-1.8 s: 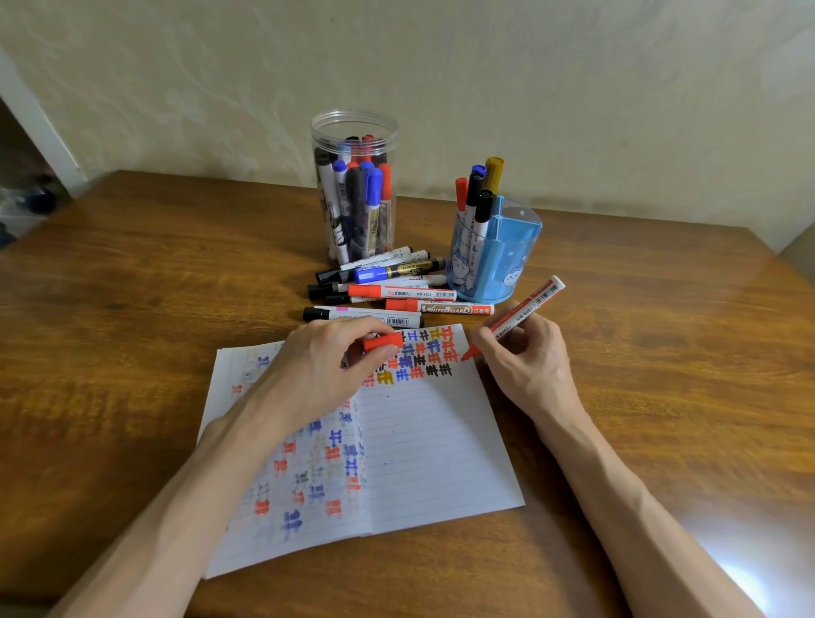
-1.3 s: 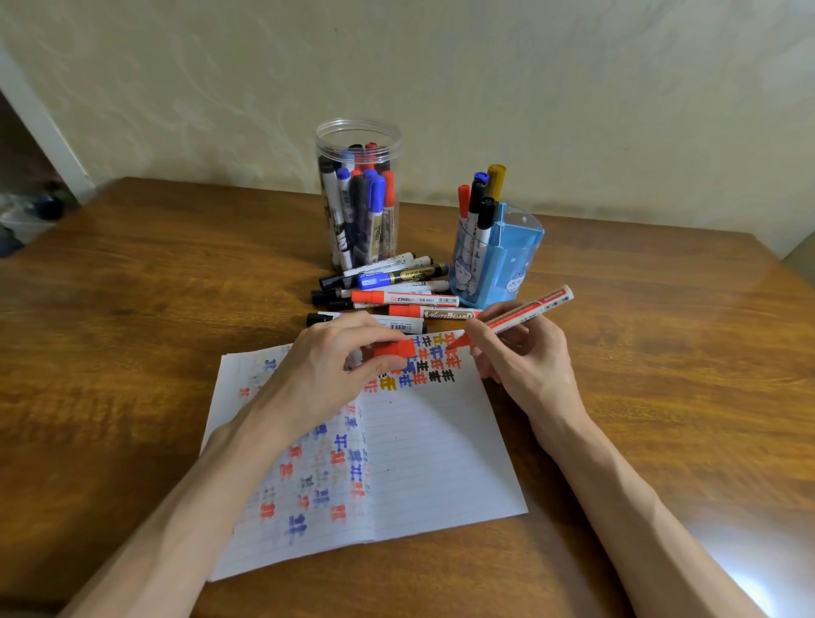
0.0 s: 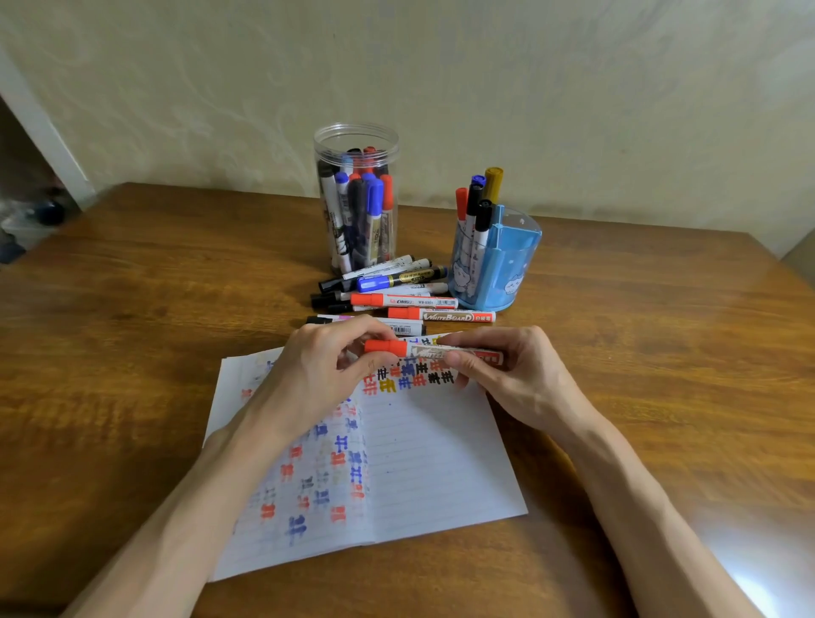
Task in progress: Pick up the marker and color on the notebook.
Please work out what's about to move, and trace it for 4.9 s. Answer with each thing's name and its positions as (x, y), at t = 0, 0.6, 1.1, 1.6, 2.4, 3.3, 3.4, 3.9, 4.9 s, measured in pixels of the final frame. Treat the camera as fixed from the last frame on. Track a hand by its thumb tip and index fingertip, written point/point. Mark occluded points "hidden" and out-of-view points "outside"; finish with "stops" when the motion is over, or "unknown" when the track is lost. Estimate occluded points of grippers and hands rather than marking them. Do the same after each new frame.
red whiteboard marker: (439, 353) (433, 350) (369, 338) outside hidden hidden hidden hidden hidden
red marker cap: (386, 347) (381, 344) (355, 293) outside hidden hidden hidden hidden hidden
black whiteboard marker: (386, 325) (386, 325) hidden hidden hidden (394, 329) (396, 328) (417, 329) (493, 317)
black marker cap: (318, 321) hidden hidden hidden hidden hidden hidden hidden (422, 333)
left hand: (395, 361)/(399, 333) (392, 351)/(392, 334) (362, 313)/(357, 298) outside (6, 525)/(37, 501) (390, 325)/(392, 305) (390, 329)/(388, 309) (419, 337)/(415, 320) (428, 333)/(433, 336)
right hand: (451, 359)/(444, 343) (442, 353)/(436, 345) (397, 365)/(386, 338) (214, 411)/(174, 398) (263, 387)/(232, 386) (439, 343)/(443, 313) (439, 342)/(442, 313) (438, 326)/(438, 320) (463, 315)/(453, 322)

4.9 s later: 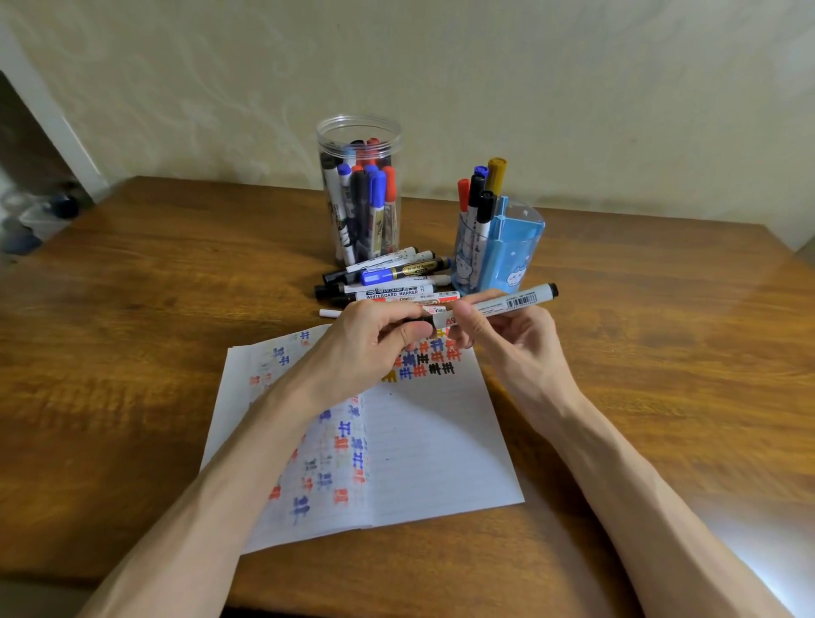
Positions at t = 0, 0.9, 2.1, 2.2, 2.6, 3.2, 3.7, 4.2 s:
black whiteboard marker: (490, 307) (491, 306) (518, 313) stops
black marker cap: (423, 324) (425, 326) (387, 328) stops
left hand: (428, 323)/(434, 327) (439, 335)/(447, 322) (402, 336)/(404, 317) stops
right hand: (462, 306)/(453, 313) (452, 304)/(445, 326) (469, 329)/(472, 332) (469, 330)/(471, 334) (474, 329)/(480, 337) (473, 331)/(478, 336) (470, 334)/(472, 337) (474, 335)/(479, 342)

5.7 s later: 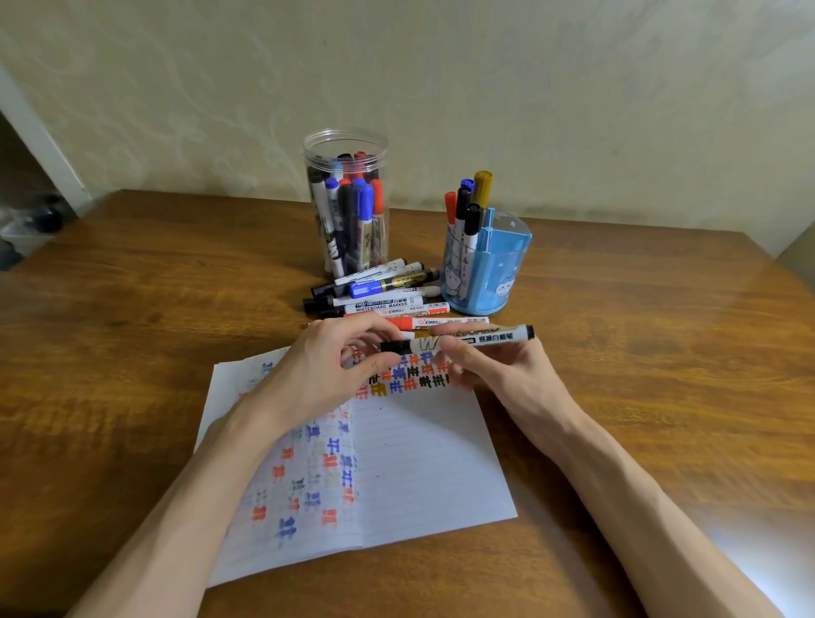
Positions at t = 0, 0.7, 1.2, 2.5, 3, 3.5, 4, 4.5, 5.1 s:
black whiteboard marker: (463, 339) (446, 347) (450, 304) (464, 247) stops
black marker cap: (396, 347) (386, 337) (401, 301) (453, 208) stops
red whiteboard marker: (437, 322) (437, 322) (437, 322) (437, 322) (442, 328) (426, 327) (453, 332) (470, 328) (477, 306)
red marker cap: (400, 322) (400, 322) (400, 322) (400, 322) (400, 322) (379, 332) (397, 347) (363, 328) (346, 349)
left hand: (399, 360)/(404, 336) (388, 344)/(398, 325) (418, 304)/(415, 293) (434, 233)/(438, 204) (359, 327)/(357, 300) (385, 341)/(387, 313) (406, 350)/(414, 333) (369, 334)/(377, 320) (354, 354)/(363, 341)
right hand: (448, 341)/(438, 333) (448, 352)/(442, 341) (518, 289)/(518, 276) (485, 315)/(515, 266) (475, 334)/(472, 313) (463, 320)/(459, 314) (436, 329)/(428, 341) (447, 321)/(444, 334) (448, 305)/(446, 317)

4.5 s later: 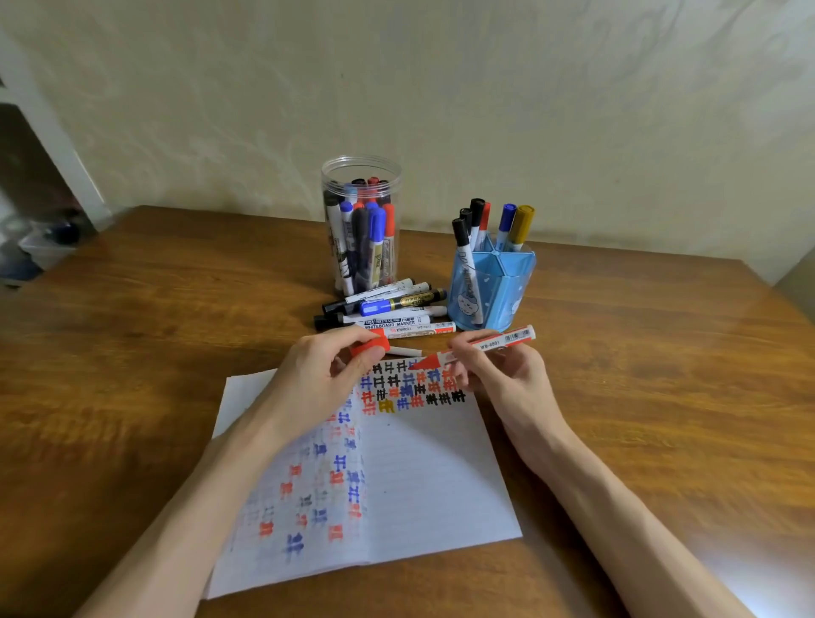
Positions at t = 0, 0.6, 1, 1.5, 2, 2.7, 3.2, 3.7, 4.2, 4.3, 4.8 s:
red whiteboard marker: (476, 348) (483, 328) (434, 361) (420, 376) (420, 375) (424, 374) (419, 382) (423, 380) (426, 376) (442, 368) (445, 357)
red marker cap: (372, 345) (355, 366) (352, 369) (354, 373) (353, 372) (354, 371) (354, 371) (354, 370) (353, 369) (355, 369) (364, 369)
left hand: (380, 351)/(386, 338) (364, 371)/(373, 358) (361, 376)/(367, 363) (356, 379)/(363, 362) (358, 379)/(363, 366) (358, 380)/(363, 364) (358, 379)/(363, 364) (358, 378)/(363, 364) (359, 378)/(364, 363) (360, 381)/(368, 361) (360, 383)/(366, 356)
right hand: (456, 341)/(452, 354) (456, 326)/(454, 337) (396, 373)/(396, 376) (381, 382)/(385, 398) (382, 386)/(387, 401) (387, 390)/(395, 405) (380, 392)/(383, 407) (384, 393)/(388, 408) (389, 389)/(393, 401) (399, 376)/(400, 385) (415, 354)/(422, 355)

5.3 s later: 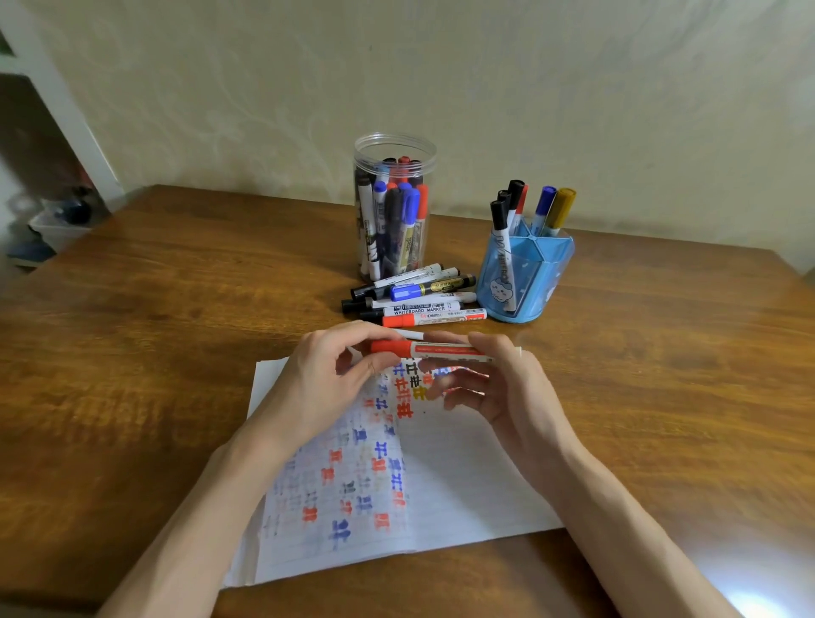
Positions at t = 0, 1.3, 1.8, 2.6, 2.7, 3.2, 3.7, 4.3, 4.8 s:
red whiteboard marker: (446, 350) (441, 270) (514, 190) (508, 260) stops
red marker cap: (391, 348) (418, 239) (502, 151) (510, 226) stops
thin white pen with pink tip: (407, 334) (407, 334) (407, 334) (407, 334) (407, 334) (397, 334) (471, 327) (507, 328) (476, 360)
small translucent pen cap: hidden hidden hidden hidden hidden (355, 329) (420, 335) (385, 334) (389, 348)
left hand: (395, 362)/(407, 331) (436, 262)/(436, 248) (514, 157)/(512, 140) (464, 235)/(486, 199) (433, 263)/(448, 242) (375, 329)/(373, 318) (434, 344)/(430, 328) (388, 336)/(397, 334) (402, 350)/(403, 343)
right hand: (464, 333)/(436, 340) (529, 286)/(525, 279) (519, 307)/(571, 258) (532, 312)/(564, 287) (528, 314)/(554, 296) (488, 332)/(496, 318) (457, 331)/(447, 330) (483, 327)/(476, 339) (435, 381)/(438, 383)

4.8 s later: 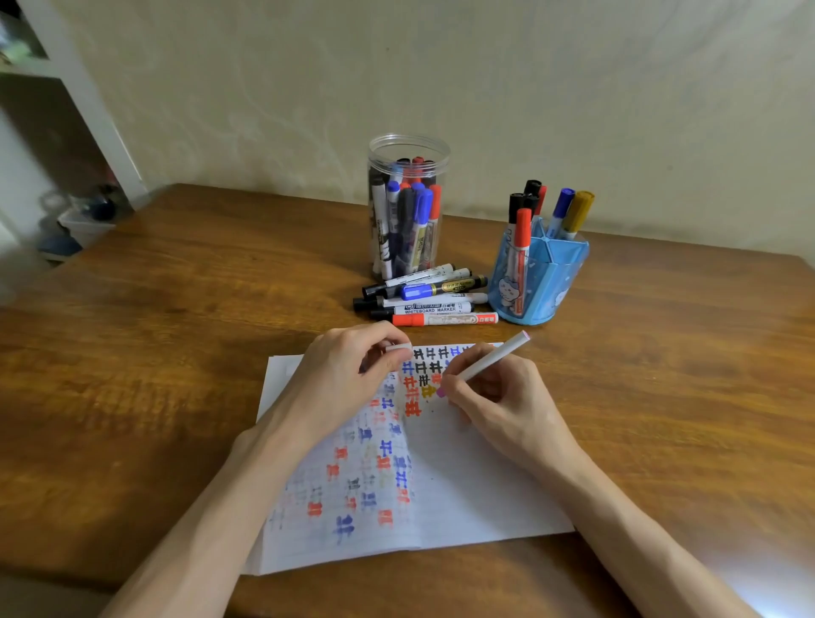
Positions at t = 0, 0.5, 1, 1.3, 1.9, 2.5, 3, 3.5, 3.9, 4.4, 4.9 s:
thin white pen with pink tip: (485, 362) (481, 365) (481, 368) (486, 363) (482, 368) (491, 361) (505, 348) (495, 350) (472, 351) (467, 359) (462, 361)
small translucent pen cap: (399, 347) (397, 348) (397, 348) (396, 346) (398, 348) (398, 343) (411, 356) (418, 358) (407, 349) stops
left hand: (411, 349)/(412, 343) (410, 351)/(411, 341) (409, 351)/(410, 343) (408, 353)/(409, 345) (408, 354)/(409, 346) (407, 349)/(411, 341) (418, 362)/(421, 348) (423, 366)/(429, 349) (417, 358)/(419, 342) (413, 355)/(421, 341) (403, 350)/(412, 342)
right hand: (444, 381)/(446, 383) (438, 386)/(441, 386) (437, 388)/(440, 388) (443, 389)/(449, 390) (439, 390)/(440, 389) (447, 383)/(448, 382) (458, 358)/(466, 357) (453, 359)/(458, 357) (464, 347)/(458, 348) (459, 367)/(460, 362) (453, 365)/(457, 367)

